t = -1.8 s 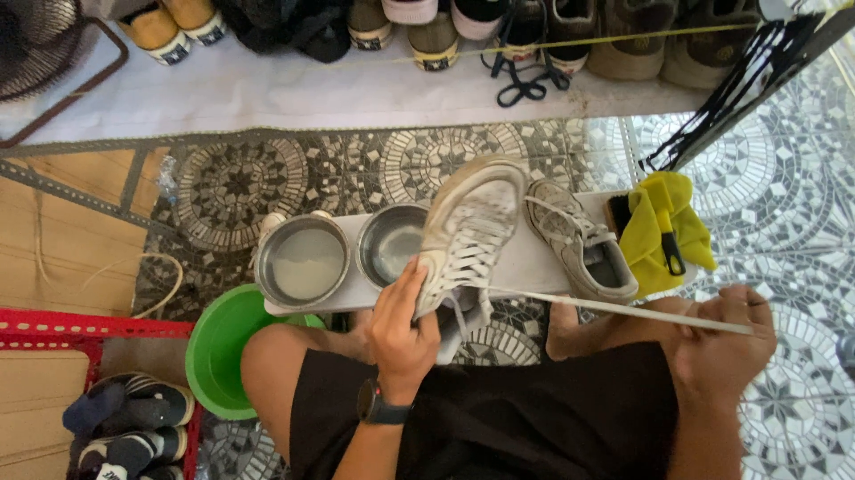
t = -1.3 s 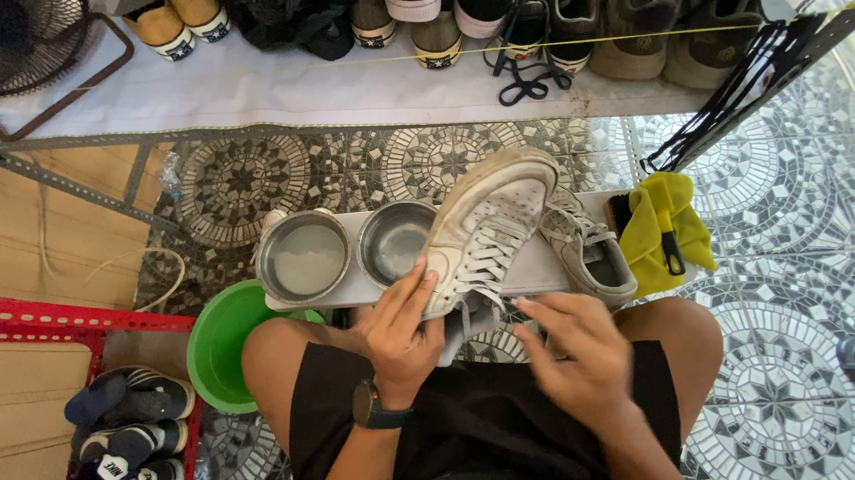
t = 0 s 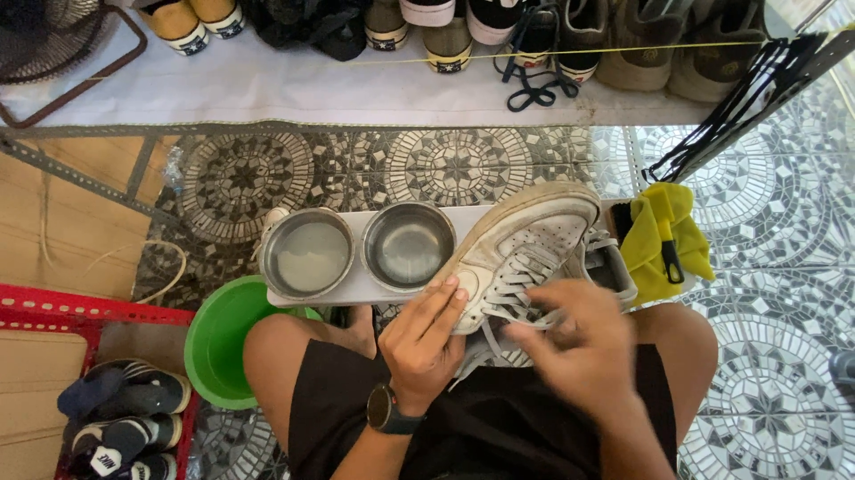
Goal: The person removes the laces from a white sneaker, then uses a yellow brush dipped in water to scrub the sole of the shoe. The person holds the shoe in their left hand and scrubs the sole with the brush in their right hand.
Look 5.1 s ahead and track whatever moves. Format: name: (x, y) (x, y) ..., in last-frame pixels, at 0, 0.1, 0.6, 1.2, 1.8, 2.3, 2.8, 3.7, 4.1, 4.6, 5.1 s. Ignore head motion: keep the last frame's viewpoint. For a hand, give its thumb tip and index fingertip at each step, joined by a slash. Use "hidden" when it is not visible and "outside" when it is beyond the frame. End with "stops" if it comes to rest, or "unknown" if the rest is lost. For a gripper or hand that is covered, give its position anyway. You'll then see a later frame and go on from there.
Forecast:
white sneaker: (514, 257) (517, 261) (500, 255) (503, 268) (503, 253) (510, 264) (510, 261) (504, 259) (505, 262) (491, 258) (483, 255)
white shoelace: (518, 293) (526, 282) (545, 290) (529, 321) (506, 286) (506, 296) (511, 298) (526, 300) (531, 307) (533, 309) (526, 300)
left hand: (446, 312)/(465, 292) (454, 310)/(470, 293) (431, 305)/(453, 287) (443, 313)/(461, 296) (452, 303)/(459, 290) (449, 305)/(459, 294) (434, 292)/(452, 277) (432, 298)/(454, 279) (435, 302)/(453, 282) (428, 302)/(439, 283) (422, 305)/(435, 282)
right hand: (511, 328)/(529, 296) (493, 308)/(500, 301) (656, 276)/(653, 267) (627, 258)/(618, 264) (521, 304)/(523, 297) (518, 313)/(518, 327) (535, 333)/(547, 345) (611, 296)/(618, 319) (638, 310)/(608, 321) (668, 314)/(653, 332) (621, 318)/(629, 309)

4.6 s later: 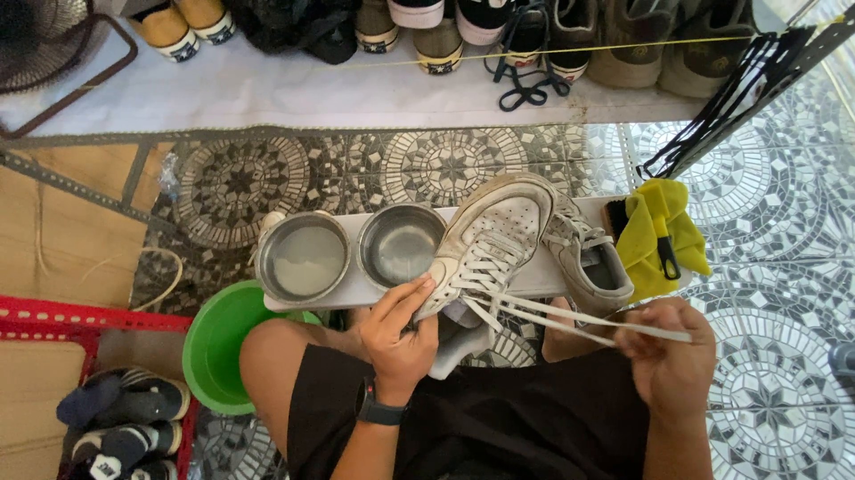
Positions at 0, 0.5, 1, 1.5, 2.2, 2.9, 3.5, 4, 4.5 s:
white sneaker: (484, 256) (475, 254) (466, 248) (503, 265) (507, 263) (498, 256) (498, 260) (499, 258) (517, 303)
white shoelace: (528, 305) (521, 296) (526, 291) (503, 289) (507, 283) (506, 280) (531, 276) (535, 277) (546, 316)
left hand: (422, 302)/(432, 283) (416, 306)/(428, 282) (409, 302)/(420, 278) (444, 309)/(460, 294) (446, 311)/(463, 295) (436, 300)/(455, 289) (440, 303)/(458, 288) (445, 308)/(457, 294) (492, 334)/(501, 331)
right hand: (662, 306)/(648, 325) (616, 311)/(623, 302) (677, 306)/(680, 303) (516, 317)/(523, 293) (500, 310)/(521, 320) (509, 297)/(530, 269) (641, 259)/(637, 246) (606, 254)/(614, 250) (587, 224)/(584, 236)

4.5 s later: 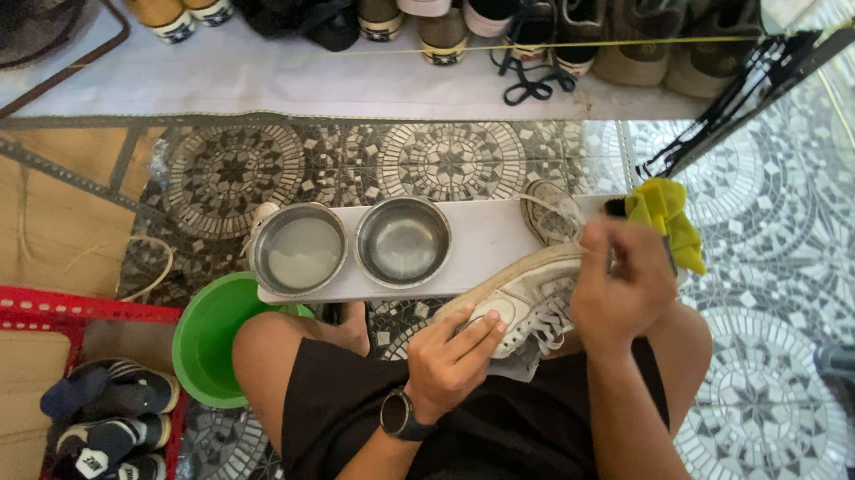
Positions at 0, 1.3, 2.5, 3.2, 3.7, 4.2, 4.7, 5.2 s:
white sneaker: (521, 300) (495, 252) (502, 259) (486, 256) (489, 260) (489, 260) (496, 257) (453, 237)
white shoelace: (550, 315) (512, 273) (512, 280) (501, 284) (524, 289) (543, 298) (542, 296) (515, 281)
left hand: (494, 331)/(503, 328) (456, 310)/(467, 301) (453, 294)/(463, 298) (429, 285)/(444, 285) (437, 292)/(447, 295) (427, 300)/(441, 294) (430, 297)/(443, 293) (396, 283)/(404, 278)
right hand: (595, 222)/(591, 235) (512, 291)/(528, 275) (535, 284)/(528, 315) (551, 293)/(566, 305) (611, 272)/(650, 278) (695, 277)/(687, 302) (711, 280)/(670, 285) (636, 330)/(645, 305)

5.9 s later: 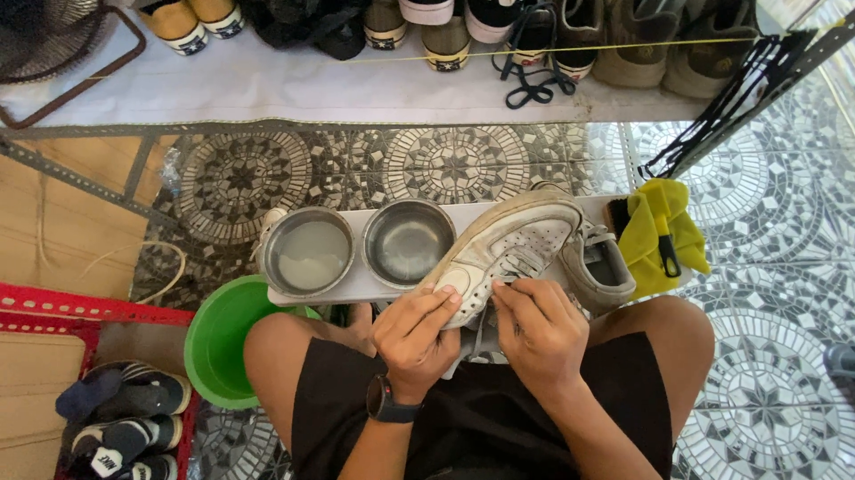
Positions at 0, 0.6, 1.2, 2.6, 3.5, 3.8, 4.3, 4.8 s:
white sneaker: (500, 260) (493, 262) (502, 259) (509, 292) (494, 272) (493, 266) (486, 268) (499, 278)
white shoelace: (508, 271) (510, 278) (510, 282) (554, 291) (508, 284) (509, 282) (507, 278) (514, 304)
left hand: (441, 303)/(461, 300) (452, 314)/(470, 303) (445, 309)/(465, 301) (469, 323)/(478, 321) (439, 311)/(456, 304) (448, 307)/(458, 307) (449, 326)/(466, 318) (436, 312)/(455, 310)
right hand: (497, 285)/(500, 291) (486, 303)/(503, 296) (507, 298)/(526, 269) (627, 245)/(648, 229) (512, 385)/(512, 392) (543, 284)/(533, 293) (517, 291)/(520, 285) (527, 323)/(543, 337)

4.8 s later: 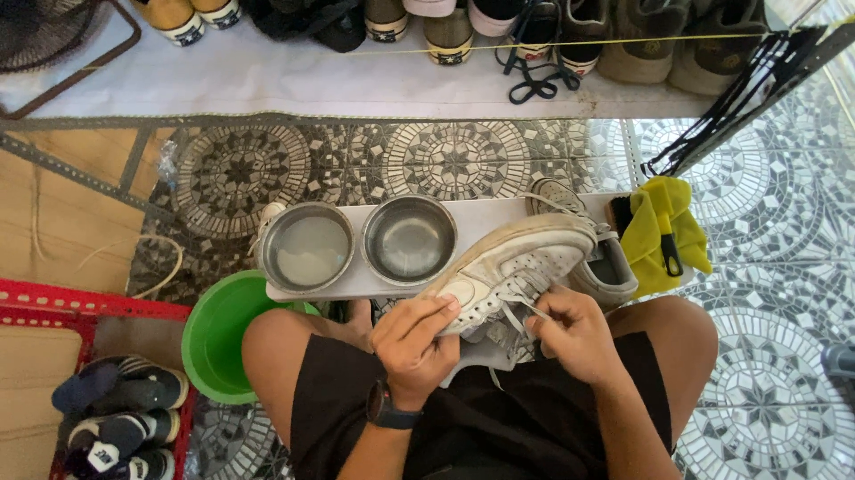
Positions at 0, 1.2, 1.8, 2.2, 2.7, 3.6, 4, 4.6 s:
white sneaker: (505, 276) (498, 269) (501, 273) (482, 274) (482, 279) (498, 287) (499, 286) (508, 285)
white shoelace: (518, 301) (524, 296) (552, 292) (549, 293) (547, 303) (507, 295) (517, 306) (530, 298)
left hand: (440, 310)/(460, 308) (427, 295)/(443, 292) (430, 307)/(446, 299) (416, 315)/(429, 300) (417, 325)/(430, 308) (435, 322)/(450, 322) (443, 323)/(461, 320) (444, 319)/(461, 319)
right hand: (531, 321)/(547, 335) (567, 313)/(593, 341) (660, 281)/(682, 285) (699, 268)/(706, 275) (717, 267)/(728, 285) (503, 308)/(504, 302) (512, 319)/(535, 328) (586, 270)/(602, 251)

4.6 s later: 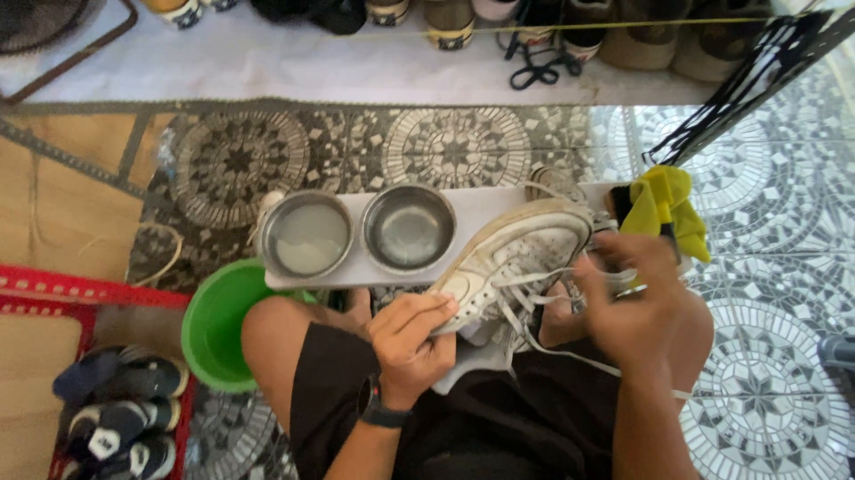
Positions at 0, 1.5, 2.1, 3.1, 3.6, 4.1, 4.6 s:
white sneaker: (505, 273) (514, 297) (514, 304) (499, 264) (500, 264) (501, 263) (506, 280)
white shoelace: (528, 287) (594, 281) (536, 321) (520, 277) (522, 274) (521, 268) (537, 293)
left hand: (442, 307)/(458, 307) (455, 329)/(476, 328) (460, 325)/(482, 325) (447, 310)/(461, 309) (459, 318)/(473, 314) (464, 315)/(476, 312) (455, 325)/(473, 314)
right hand: (583, 259)/(599, 240) (776, 209)/(764, 226) (532, 304)/(526, 308) (528, 295)/(538, 277) (527, 281)/(541, 286) (531, 275)/(529, 279) (544, 303)/(571, 317)

